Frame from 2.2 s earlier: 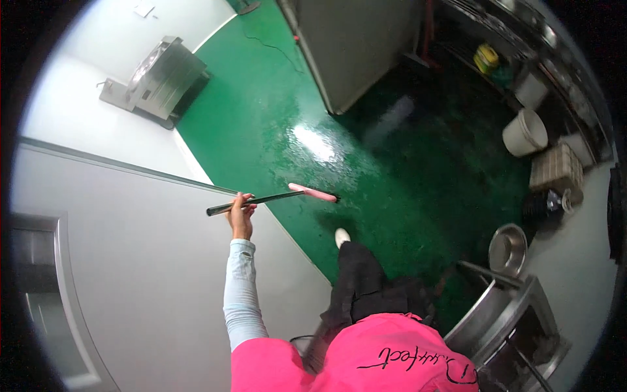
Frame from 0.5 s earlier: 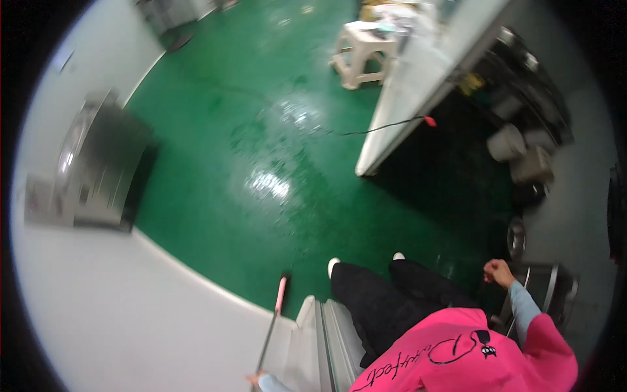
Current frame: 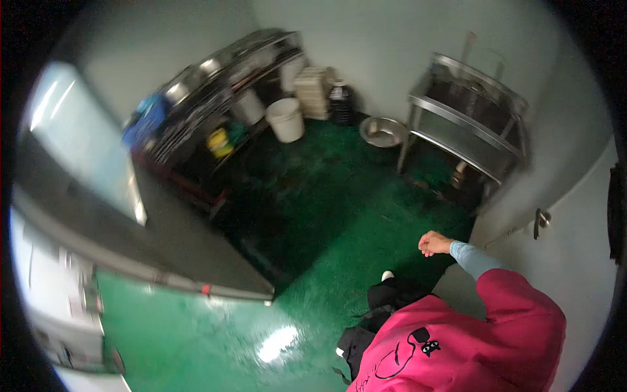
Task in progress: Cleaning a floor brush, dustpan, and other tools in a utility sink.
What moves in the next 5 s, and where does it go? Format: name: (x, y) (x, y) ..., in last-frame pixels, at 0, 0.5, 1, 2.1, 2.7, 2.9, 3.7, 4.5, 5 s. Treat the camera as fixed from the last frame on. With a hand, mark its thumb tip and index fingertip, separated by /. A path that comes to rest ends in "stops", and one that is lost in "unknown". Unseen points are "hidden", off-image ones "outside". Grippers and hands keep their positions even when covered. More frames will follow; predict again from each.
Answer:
steel wool scrubber: hidden (502, 100) (502, 100) hidden hidden (455, 136) (464, 155) (482, 148) (481, 144)
left hand: (276, 384)/(280, 383) (360, 169)/(362, 169) (461, 113)/(460, 113) (473, 113)/(472, 119) stops
right hand: (420, 246)/(421, 248) (462, 187)/(460, 190) (498, 142)/(497, 143) (467, 145)/(467, 146) (450, 150)/(448, 153) (451, 146)/(450, 149) (457, 163)/(456, 167) (476, 160)/(475, 160) (476, 158)/(476, 158)

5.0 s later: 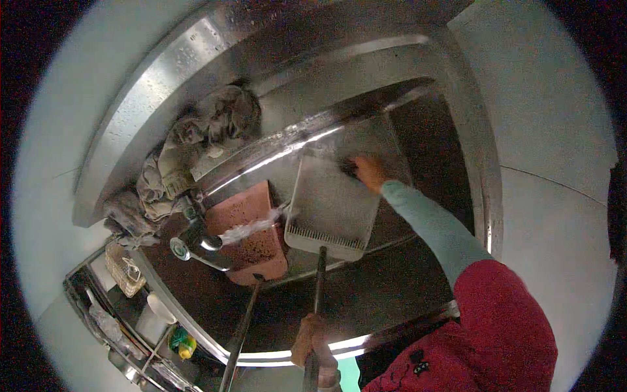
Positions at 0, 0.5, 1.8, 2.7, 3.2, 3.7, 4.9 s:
white long-handled dustpan: (331, 208) (330, 205) (338, 198) (339, 241) (316, 278) (331, 287) hidden
steel wool scrubber: (349, 168) (340, 165) (368, 144) (377, 176) (499, 277) (462, 278) (359, 308)
left hand: (315, 338)/(323, 325) (314, 334)/(321, 323) (308, 339)/(302, 319) (206, 277)/(222, 285) (95, 311)/(149, 357) outside unknown
right hand: (353, 170)/(350, 161) (345, 165)/(348, 158) (372, 148)/(370, 139) (355, 163)/(362, 150) (427, 211)/(435, 180) (420, 214)/(433, 183) (354, 259)/(348, 246)

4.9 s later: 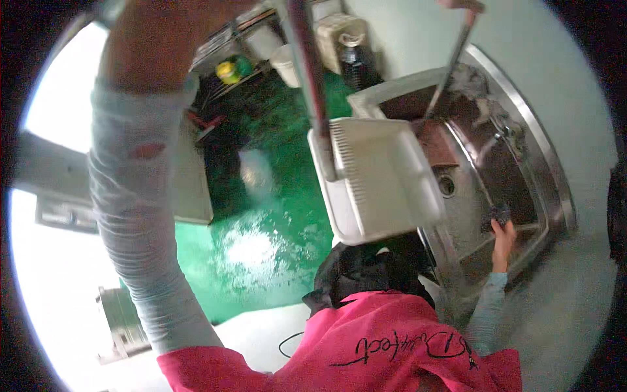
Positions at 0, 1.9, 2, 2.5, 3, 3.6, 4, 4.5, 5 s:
pink long-handled dustpan: (435, 143) (435, 143) (435, 143) (468, 150) (472, 175) (475, 164) (486, 155) (501, 172) (486, 181)
steel wool scrubber: (500, 214) (483, 176) (489, 181) (499, 186) (489, 181) (492, 182) (504, 206) (505, 217) (479, 192)
right hand: (493, 222)/(497, 217) (480, 177)/(483, 178) (488, 180)/(490, 181) (498, 187)/(499, 189) (490, 180)/(488, 180) (494, 188)/(495, 187) (503, 210)/(506, 212) (504, 220)/(507, 223) (486, 185)/(486, 185)

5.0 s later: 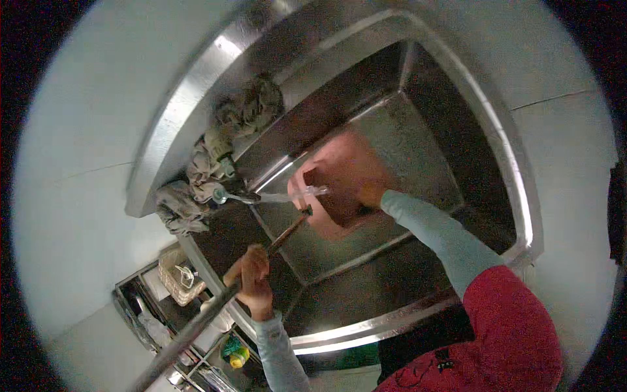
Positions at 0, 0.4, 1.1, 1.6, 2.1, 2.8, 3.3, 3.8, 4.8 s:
pink long-handled dustpan: (340, 184) (339, 181) (331, 188) (340, 182) (337, 185) (343, 210) (348, 193) (349, 180) (343, 195)
steel wool scrubber: (363, 208) (369, 204) (379, 199) (315, 240) (330, 249) (292, 212) (350, 138) (362, 159) (384, 198)
left hand: (241, 265)/(254, 279) (250, 267)/(262, 278) (251, 263)/(263, 277) (243, 263)/(257, 276) (245, 266)/(258, 278) (228, 280)/(247, 297) (248, 258)/(266, 271) (273, 285)/(269, 266) (271, 284)/(276, 273)
right hand: (350, 190)/(347, 183) (320, 193)/(319, 191) (366, 198)/(361, 196) (315, 240)/(309, 227) (330, 242)/(323, 233) (291, 218)/(288, 210) (355, 145)/(354, 138) (326, 194)/(323, 191) (376, 184)/(371, 177)

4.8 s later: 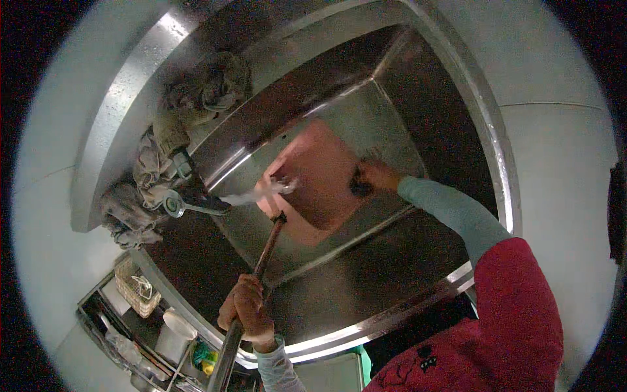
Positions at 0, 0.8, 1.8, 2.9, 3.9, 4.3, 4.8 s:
pink long-handled dustpan: (312, 181) (330, 175) (429, 312) outside outside outside outside
steel wool scrubber: (360, 183) (329, 198) (424, 201) (304, 8) (304, 8) (304, 8) hidden
metal faucet lever: (193, 208) (193, 208) (193, 208) (193, 208) (172, 295) hidden hidden
left hand: (244, 314)/(248, 299) (232, 298)/(249, 309) (344, 337)/(300, 313) outside outside unknown
right hand: (353, 168)/(346, 160) (331, 202)/(330, 200) (465, 254)/(467, 230) (245, 135)/(240, 120) (166, 286)/(173, 275) outside outside

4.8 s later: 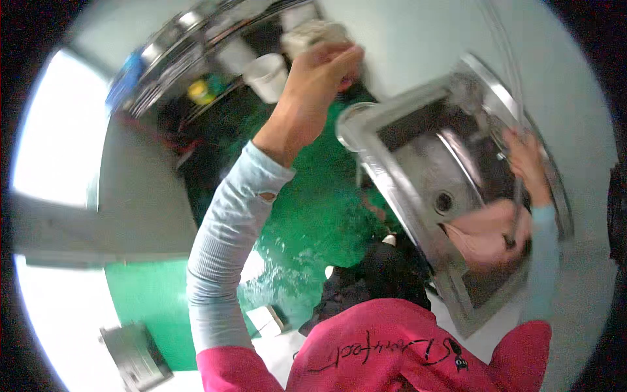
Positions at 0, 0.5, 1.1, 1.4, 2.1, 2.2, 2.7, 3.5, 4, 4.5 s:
white long-handled dustpan: (265, 320) (265, 320) (265, 320) (265, 320) outside outside hidden outside outside outside
pink long-handled dustpan: (487, 235) (295, 276) (182, 316) (193, 321) (136, 377) (125, 378) outside outside outside outside
left hand: (347, 53)/(350, 55) (165, 298)/(169, 293) (236, 391)/(239, 388) outside outside outside unknown
right hand: (504, 134)/(505, 138) (223, 96)/(259, 95) (138, 263)/(143, 261) (151, 271)/(155, 269) (119, 362)/(123, 360) (112, 365)/(115, 364) (84, 379)/(87, 377) outside outside outside

